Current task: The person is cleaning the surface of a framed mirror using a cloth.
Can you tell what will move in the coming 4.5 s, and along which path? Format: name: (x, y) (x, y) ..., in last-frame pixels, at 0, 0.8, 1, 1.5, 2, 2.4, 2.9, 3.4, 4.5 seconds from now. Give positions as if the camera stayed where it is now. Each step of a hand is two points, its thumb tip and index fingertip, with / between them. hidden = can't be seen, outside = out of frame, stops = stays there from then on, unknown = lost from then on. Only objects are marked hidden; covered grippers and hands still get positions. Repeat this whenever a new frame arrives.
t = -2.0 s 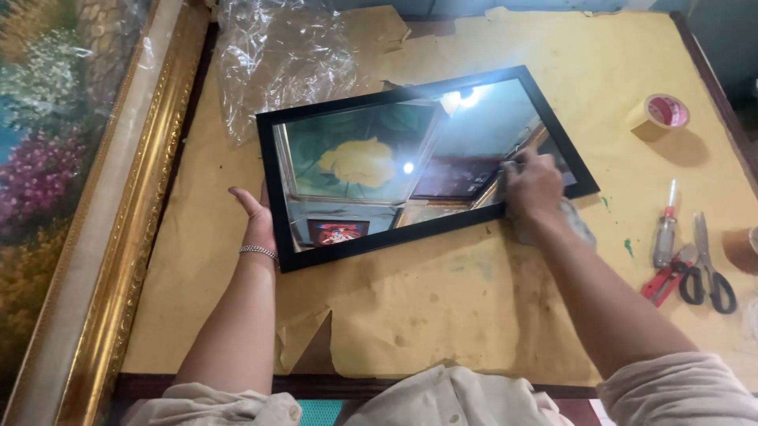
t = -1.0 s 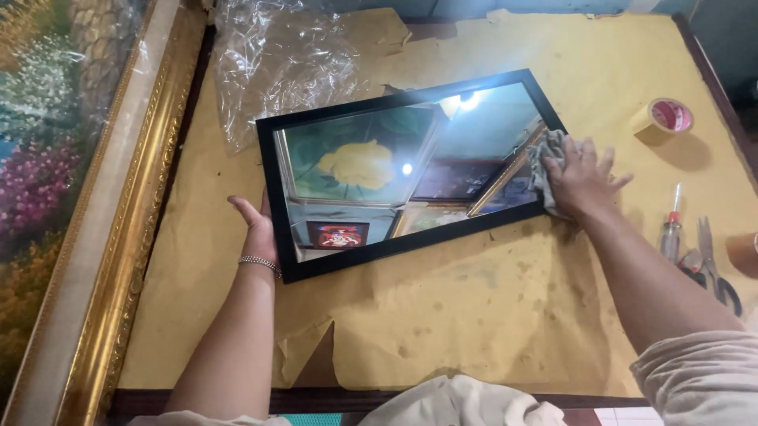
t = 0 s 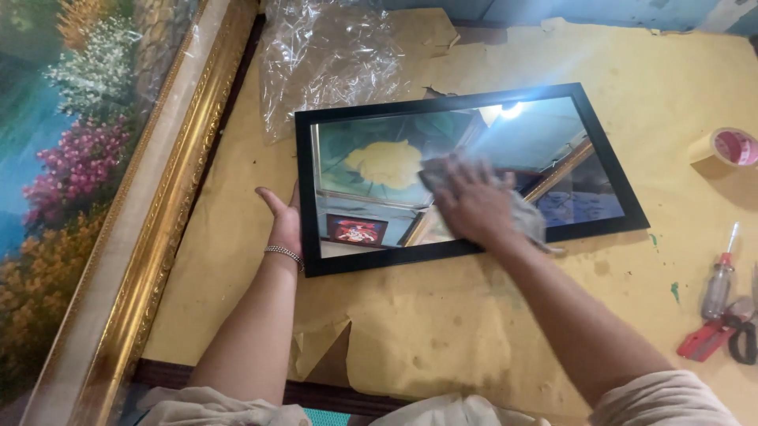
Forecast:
black-framed rectangular mirror: (462, 175) (463, 179) (464, 177) (521, 155) (539, 162) (521, 176) (593, 166) (650, 170) hidden
grey cleaning cloth: (486, 201) (373, 235) (514, 211) (458, 139) (517, 66) outside outside outside hidden
left hand: (254, 185)/(308, 169) (263, 180)/(310, 168) (319, 187)/(319, 174) (342, 203)/(337, 154) (331, 183)/(321, 164) (331, 148)/(239, 77) (719, 56)/(602, 56) (710, 95)/(623, 53) unknown
right hand: (435, 190)/(440, 158) (322, 264)/(315, 228) (457, 198)/(468, 169) (392, 140)/(412, 89) (357, 62)/(404, 22) outside outside outside unknown

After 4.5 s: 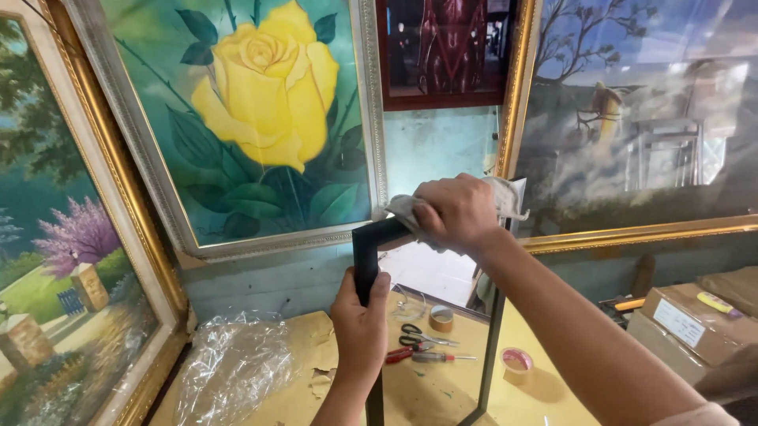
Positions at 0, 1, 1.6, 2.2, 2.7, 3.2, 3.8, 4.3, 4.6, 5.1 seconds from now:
black-framed rectangular mirror: (436, 325) (410, 320) (354, 388) (339, 409) (339, 406) (335, 405) (327, 398) (310, 413) (327, 408) (324, 411)
grey cleaning cloth: (456, 211) (414, 224) (424, 321) (395, 349) (389, 348) (442, 333) (224, 402) (437, 333) (284, 390) (337, 366)
left hand: (385, 275)/(383, 287) (364, 279)/(322, 238) (207, 352)/(213, 365) (165, 397)/(161, 413) (161, 408)/(169, 415) (163, 399)/(169, 403) (124, 404)/(174, 403) (151, 401)/outside (158, 403)/(178, 407) (151, 402)/(155, 412)
right hand: (420, 199)/(430, 215) (409, 185)/(414, 215) (376, 321)/(399, 323) (342, 355)/(357, 358) (346, 348)/(359, 346) (404, 326)/(413, 330) outside/(172, 390) (411, 305)/(427, 326) (200, 401)/(228, 377) (297, 364)/(309, 350)

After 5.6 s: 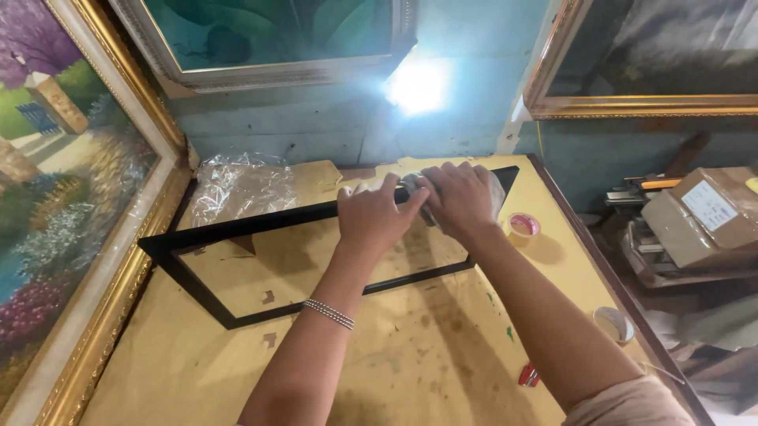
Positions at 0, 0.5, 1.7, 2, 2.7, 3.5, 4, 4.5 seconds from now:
black-framed rectangular mirror: (343, 254) (359, 257) (464, 182) (459, 167) (447, 163) (451, 161) (453, 160) (457, 164)
grey cleaning cloth: (459, 193) (511, 221) (503, 33) (561, 20) (500, 24) (564, 17) (492, 30) outside
left hand: (428, 195)/(398, 188) (429, 214)/(404, 209) (394, 83)/(394, 95) (384, 85)/(388, 96) (367, 84)/(374, 95) (371, 86)/(377, 105) (370, 86)/(375, 111) (379, 89)/(377, 108)
right hand: (418, 181)/(425, 183) (553, 178)/(520, 197) outside/(505, 11) outside outside/(496, 8) outside outside/(463, 4) outside

